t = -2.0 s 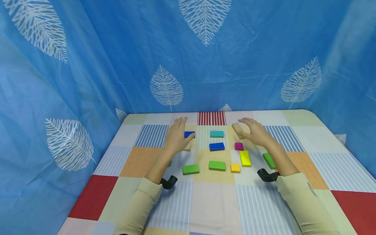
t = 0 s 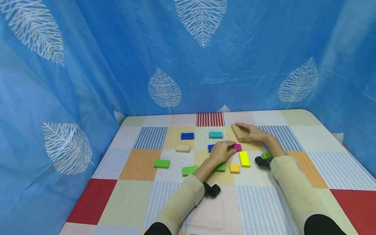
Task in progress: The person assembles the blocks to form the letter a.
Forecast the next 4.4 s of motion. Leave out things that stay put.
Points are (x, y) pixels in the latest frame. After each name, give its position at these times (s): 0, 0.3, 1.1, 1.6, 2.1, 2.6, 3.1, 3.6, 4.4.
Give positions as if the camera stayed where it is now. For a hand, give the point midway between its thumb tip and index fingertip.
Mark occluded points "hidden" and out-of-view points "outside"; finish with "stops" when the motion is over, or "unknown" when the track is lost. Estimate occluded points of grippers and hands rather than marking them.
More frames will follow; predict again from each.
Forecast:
long plain wooden block: (239, 133) (237, 133) (235, 136) stops
left hand: (238, 146) (234, 148) (231, 148) (232, 147) (232, 149) (232, 149) (232, 149) (236, 153) (234, 169)

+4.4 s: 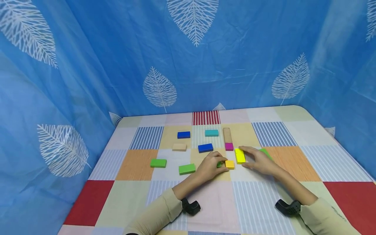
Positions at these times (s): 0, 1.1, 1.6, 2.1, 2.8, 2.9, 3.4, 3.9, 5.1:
yellow rectangular block: (240, 156) (230, 162) stops
small orange square block: (230, 164) (212, 163) stops
green rectangular block: (219, 164) (190, 165) (195, 164) stops
left hand: (230, 166) (225, 159) (230, 161) stops
right hand: (243, 156) (234, 145) (231, 129) unknown

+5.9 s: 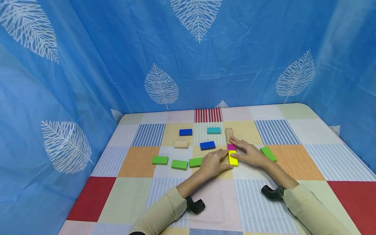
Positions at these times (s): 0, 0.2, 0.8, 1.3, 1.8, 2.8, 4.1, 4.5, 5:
left hand: (233, 158) (233, 158) (218, 124) (214, 126) (214, 130) (219, 129) (213, 124) (192, 120) (187, 130)

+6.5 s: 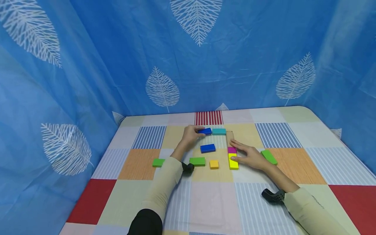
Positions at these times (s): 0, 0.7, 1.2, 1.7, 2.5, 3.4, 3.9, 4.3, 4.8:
blue rectangular block: (207, 148) (207, 148) (207, 148) (207, 148) (207, 148) (207, 148) (208, 148) (216, 147) (220, 150)
left hand: (207, 131) (205, 133) (205, 133) (205, 133) (206, 131) (211, 145) (210, 150) (218, 149) (223, 151)

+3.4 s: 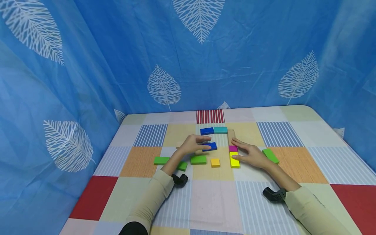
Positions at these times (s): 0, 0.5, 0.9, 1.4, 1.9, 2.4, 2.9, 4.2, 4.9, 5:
blue rectangular block: (210, 146) (210, 146) (218, 146) (221, 149) stops
short plain wooden block: hidden hidden (183, 146) (183, 146) (183, 146) (183, 146) (183, 146) (183, 146) (186, 142) (191, 142)
left hand: (212, 144) (211, 148) (220, 147) (224, 149) (223, 149) (221, 149) (222, 149) (184, 139) (188, 142) (192, 142)

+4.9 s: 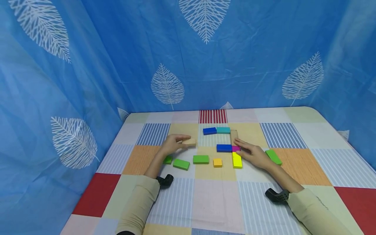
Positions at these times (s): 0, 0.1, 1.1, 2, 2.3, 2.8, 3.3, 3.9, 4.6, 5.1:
small orange square block: (217, 163) (217, 163) (217, 163) (217, 163) (217, 163) (218, 162) (229, 172) (237, 184) stops
short plain wooden block: (189, 142) (193, 142) (209, 148) stops
left hand: (191, 142) (195, 141) (211, 148) (212, 147) (215, 145) (222, 164) (232, 173) (237, 180) (202, 158) (200, 165)

